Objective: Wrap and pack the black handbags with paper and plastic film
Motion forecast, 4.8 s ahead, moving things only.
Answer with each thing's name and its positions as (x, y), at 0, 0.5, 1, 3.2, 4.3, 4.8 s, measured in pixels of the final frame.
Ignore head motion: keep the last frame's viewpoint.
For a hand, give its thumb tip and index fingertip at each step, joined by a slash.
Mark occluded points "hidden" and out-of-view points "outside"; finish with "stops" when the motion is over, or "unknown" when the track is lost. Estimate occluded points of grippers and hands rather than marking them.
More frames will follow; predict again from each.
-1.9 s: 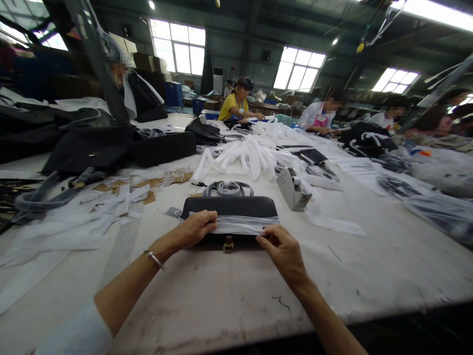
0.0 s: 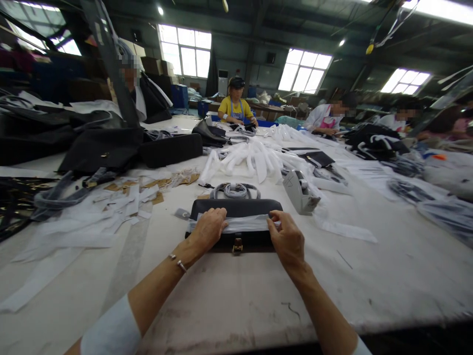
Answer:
left hand: (225, 222)/(224, 222) (224, 226)/(228, 220) (219, 220)/(222, 225) (221, 221)/(226, 221) (229, 236)/(238, 226) (233, 237)/(242, 228)
right hand: (270, 217)/(270, 214) (198, 253)/(215, 215) (205, 255)/(222, 219) (203, 237)/(217, 209) (232, 246)/(245, 222) (239, 236)/(233, 224)

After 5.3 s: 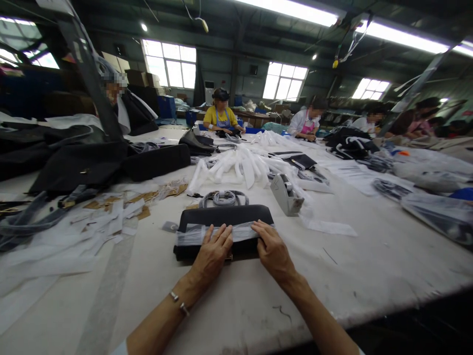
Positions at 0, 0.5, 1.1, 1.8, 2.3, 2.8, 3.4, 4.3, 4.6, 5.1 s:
left hand: (225, 244)/(234, 237) (224, 243)/(234, 237) (227, 247)/(240, 235) (233, 251)/(242, 237) (230, 246)/(237, 233) (244, 259)/(242, 230) (247, 260)/(242, 230) (248, 257)/(242, 230) (247, 260)/(242, 230) (244, 262)/(244, 230)
right hand: (262, 238)/(249, 225) (258, 229)/(252, 229) (257, 238)/(254, 239) (218, 251)/(222, 228) (232, 253)/(237, 227) (263, 235)/(258, 228) (249, 249)/(248, 228) (292, 186)/(292, 189) (302, 187)/(302, 193) (304, 212)/(308, 217)

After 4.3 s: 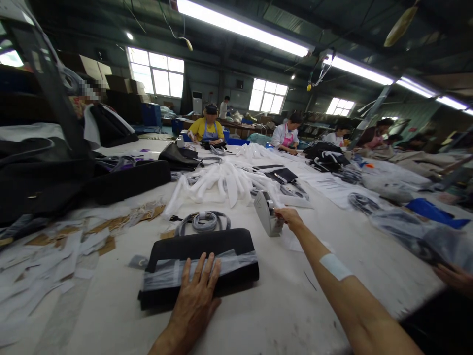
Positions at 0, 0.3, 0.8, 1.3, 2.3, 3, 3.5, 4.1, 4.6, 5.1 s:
right hand: (275, 206)/(275, 208) (284, 208)/(284, 214) (286, 234)/(290, 239) (232, 261)/(239, 266) (278, 243)/(285, 246) (276, 209)/(278, 210) unknown

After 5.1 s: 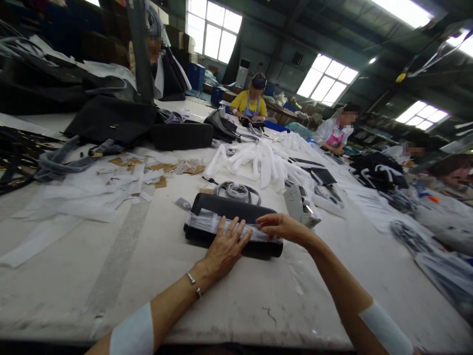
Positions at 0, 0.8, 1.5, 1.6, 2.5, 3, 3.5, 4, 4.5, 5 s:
left hand: (243, 249)/(252, 231) (245, 248)/(253, 230) (251, 259)/(257, 231) (248, 260)/(256, 231) (245, 260)/(255, 232) (247, 257)/(249, 227) (247, 254)/(248, 228) (245, 250)/(248, 229) (246, 255)/(249, 229) (247, 257)/(249, 229)
right hand: (263, 232)/(256, 224) (255, 254)/(269, 235) (258, 254)/(269, 234) (263, 257)/(268, 233) (281, 226)/(283, 206) (271, 231)/(279, 208) (274, 241)/(283, 224) (318, 261)/(315, 264) (301, 246)/(300, 250) (290, 216)/(286, 209)

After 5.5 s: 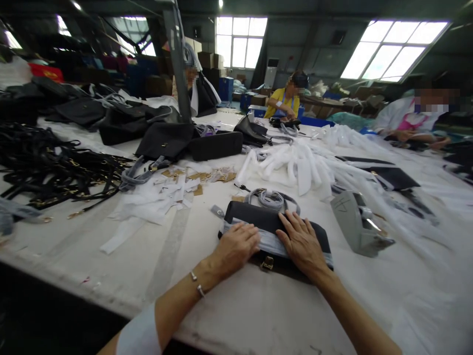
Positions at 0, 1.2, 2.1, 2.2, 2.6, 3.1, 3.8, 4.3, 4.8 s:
black handbag: (275, 236) (277, 236) (272, 234) (274, 236) (276, 239) (271, 310) (277, 268) (272, 268) (270, 255)
left hand: (259, 248)/(262, 237) (243, 229)/(240, 227) (260, 260)/(266, 229) (258, 251)/(262, 226) (235, 223)/(225, 203) (203, 276)/(212, 274) (234, 241)/(236, 229) (242, 252)/(244, 235) (247, 240)/(249, 242)

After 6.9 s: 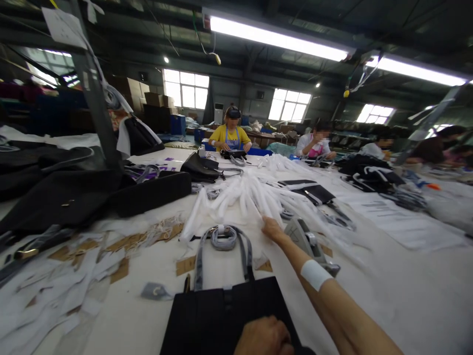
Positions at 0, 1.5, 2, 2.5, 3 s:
black handbag: (229, 325) outside outside outside outside
white paper strip: (260, 205) (303, 269) (288, 287) hidden hidden
left hand: (288, 354)/(290, 350) (287, 323)/(299, 327) (295, 335)/(303, 338) (291, 330)/(300, 332) (289, 326)/(299, 327)
right hand: (257, 223)/(259, 220) (299, 309)/(295, 308) outside outside outside

